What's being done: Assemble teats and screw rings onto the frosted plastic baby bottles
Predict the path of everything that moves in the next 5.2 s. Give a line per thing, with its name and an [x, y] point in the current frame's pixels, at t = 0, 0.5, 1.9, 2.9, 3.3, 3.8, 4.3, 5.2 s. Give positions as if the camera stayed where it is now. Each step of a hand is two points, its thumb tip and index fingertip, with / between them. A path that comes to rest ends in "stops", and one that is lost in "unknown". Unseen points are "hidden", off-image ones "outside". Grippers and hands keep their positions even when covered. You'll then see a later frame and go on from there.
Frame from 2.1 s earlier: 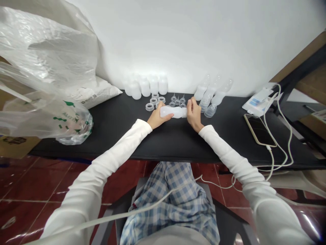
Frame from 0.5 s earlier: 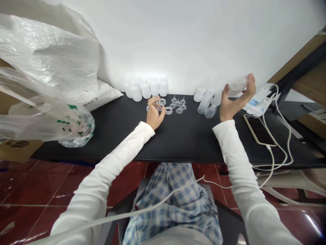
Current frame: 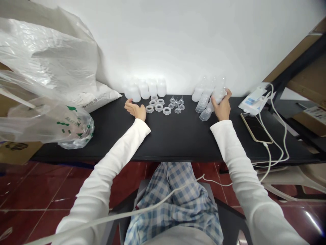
translucent screw ring: [150, 109] [150, 109] [152, 105] [156, 105] [163, 108] [164, 107] [171, 111] [172, 112]
clear dome bottle cap: [206, 114] [199, 108] [216, 112] stops
left hand: [141, 109]/[132, 100] [143, 103]/[127, 93] [152, 111]/[150, 104] [154, 96]/[155, 102] [164, 100]/[164, 106] [162, 100]/[160, 104] [174, 108]/[169, 108] [176, 111]/[171, 111]
right hand: [212, 98]/[225, 89] [194, 104]/[193, 102] unknown

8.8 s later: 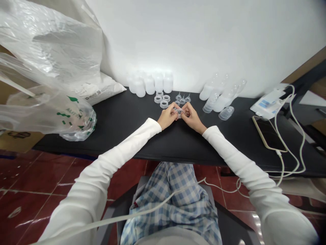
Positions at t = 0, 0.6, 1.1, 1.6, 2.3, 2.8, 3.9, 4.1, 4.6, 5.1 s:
translucent screw ring: [179, 111] [181, 110] [180, 109] [180, 110] [179, 112] [179, 111] [183, 109] [185, 111] stops
clear silicone teat: [179, 111] [181, 110] [180, 109] [180, 110] [179, 112] [179, 111] [186, 109] [187, 111] [185, 113] [185, 113]
left hand: [179, 113]/[179, 110] [181, 113]/[179, 108] [181, 113]/[178, 109] [181, 113]/[178, 111] [180, 112]/[176, 112] [180, 111]/[176, 109] [149, 97]/[142, 86] [142, 99]/[126, 86] [140, 97]/[128, 84] [142, 96]/[134, 89]
right hand: [177, 112]/[183, 112] [180, 109]/[184, 109] [178, 111]/[183, 109] [178, 111]/[183, 109] [178, 110]/[183, 112] [181, 108]/[184, 109] [184, 111]/[185, 107] [186, 113]/[185, 109] [181, 117]/[182, 111] [180, 116]/[182, 111]

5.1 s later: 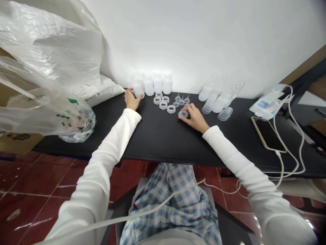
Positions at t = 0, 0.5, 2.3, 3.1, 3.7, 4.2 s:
frosted baby bottle body: [139, 89] [145, 89] hidden [173, 110] [179, 108] [169, 104]
translucent screw ring: [183, 114] [184, 109] [183, 110] [186, 111] [190, 109] [183, 104]
clear silicone teat: [184, 114] [186, 109] [189, 111] [190, 111] [190, 106] [189, 103]
right hand: [179, 117]/[181, 112] [182, 112]/[183, 106] [181, 115]/[184, 107] [180, 117]/[183, 104] [190, 100]/[190, 110] [203, 97]/[201, 100]

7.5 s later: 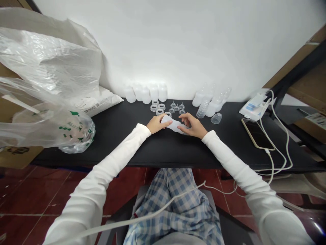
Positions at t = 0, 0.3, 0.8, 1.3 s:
frosted baby bottle body: [171, 123] [168, 117] [171, 115] [191, 102]
translucent screw ring: [180, 128] [179, 119] [183, 115] [194, 92]
clear silicone teat: [185, 120] [184, 121] [188, 115] [196, 86]
clear dome bottle cap: [185, 129] [185, 121] [190, 115] [197, 86]
left hand: [172, 121]/[168, 121] [164, 108]/[162, 121] [168, 120]/[169, 109] [165, 116]/[166, 112]
right hand: [178, 127]/[179, 118] [177, 126]/[179, 115] [184, 113]/[187, 110] [189, 93]/[197, 84]

